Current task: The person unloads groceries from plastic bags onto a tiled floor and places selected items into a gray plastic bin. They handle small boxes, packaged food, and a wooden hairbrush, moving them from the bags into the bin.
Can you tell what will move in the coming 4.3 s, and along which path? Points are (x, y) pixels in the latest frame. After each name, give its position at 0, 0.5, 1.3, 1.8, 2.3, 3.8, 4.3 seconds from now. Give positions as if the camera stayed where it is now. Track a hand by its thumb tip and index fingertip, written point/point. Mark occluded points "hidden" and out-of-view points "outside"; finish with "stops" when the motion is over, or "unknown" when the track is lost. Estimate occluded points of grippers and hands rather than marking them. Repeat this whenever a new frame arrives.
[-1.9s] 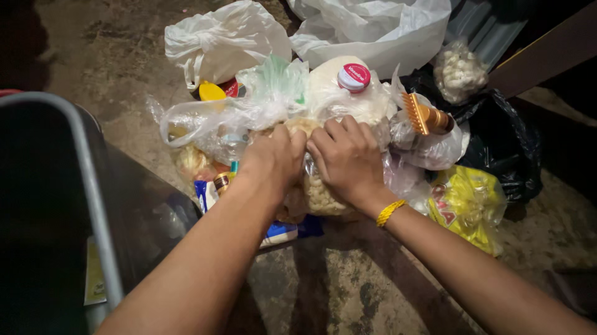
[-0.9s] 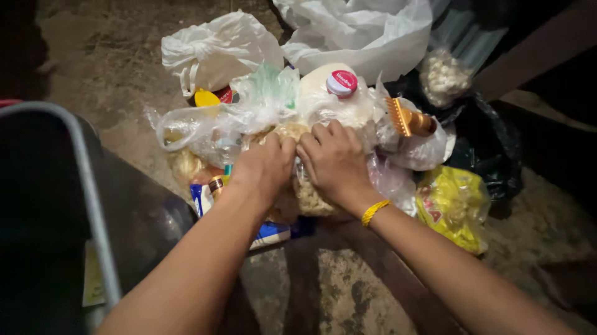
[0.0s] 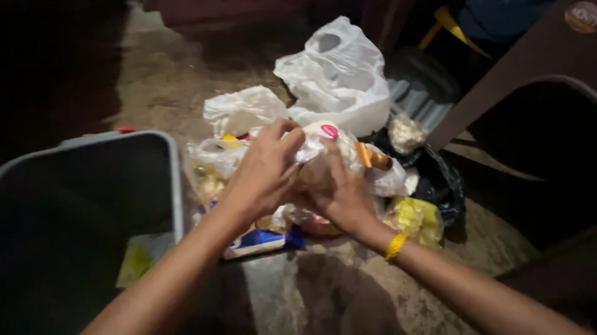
clear plastic bag of beige dry food: (311, 174) (183, 152) (104, 260) (109, 288) (117, 295) (177, 254) (177, 254)
left hand: (297, 158)/(298, 144) (100, 115)/(117, 109) (125, 212)/(137, 212) (126, 241)/(146, 234) (131, 264)/(148, 245) (157, 277)/(164, 263) (179, 170)/(181, 157)
right hand: (305, 193)/(326, 139) (279, 182)/(291, 130) (161, 269)/(144, 246) (158, 297)/(134, 262) (175, 296)/(175, 284) (152, 240)/(150, 229) (229, 224)/(215, 186)

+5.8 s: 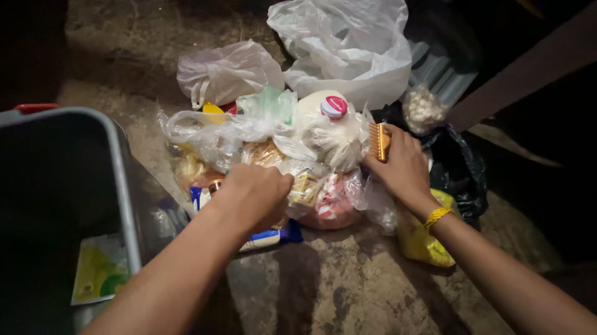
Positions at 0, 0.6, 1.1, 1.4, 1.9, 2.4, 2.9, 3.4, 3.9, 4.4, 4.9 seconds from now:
brown bottle with orange comb top: (382, 142) (394, 129) (320, 155) (324, 148) (328, 152) (331, 149) (287, 179) (134, 250) (13, 318) (57, 321) (69, 325)
left hand: (275, 200)/(275, 192) (284, 190)/(287, 178) (314, 188)/(298, 165) (303, 173)/(294, 161) (302, 168)/(295, 161) (309, 182)/(300, 156) (278, 215)/(271, 175) (122, 222)/(132, 199) (1, 301)/(13, 285) outside/(39, 302) outside/(65, 304)
right hand: (368, 156)/(387, 125) (382, 131)/(387, 117) (323, 148)/(307, 139) (313, 155)/(311, 143) (313, 155)/(310, 146) (336, 147)/(335, 123) (298, 176)/(297, 152) (199, 234)/(173, 201) (95, 322)/(72, 288) (123, 310)/(84, 300) (124, 310)/(82, 300)

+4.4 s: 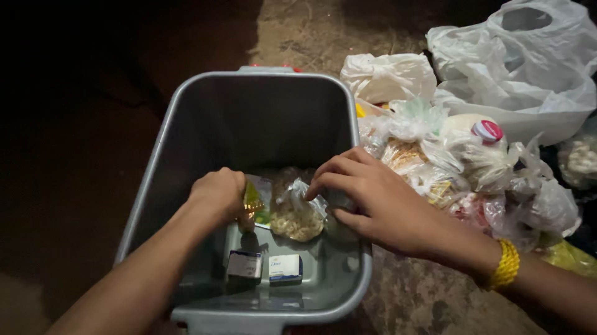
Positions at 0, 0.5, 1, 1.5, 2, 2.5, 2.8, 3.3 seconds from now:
left hand: (243, 231)/(234, 198) (245, 233)/(239, 208) (295, 125)/(287, 125) (579, 218)/(583, 167) (380, 145)/(378, 138) (369, 180)/(366, 176) (366, 180)/(364, 179) (365, 184)/(364, 181)
right hand: (339, 215)/(317, 198) (343, 214)/(320, 196) (439, 168)/(435, 145) (545, 145)/(481, 135) outside (551, 132)/(553, 116) (415, 193)/(404, 174) (353, 204)/(352, 201)

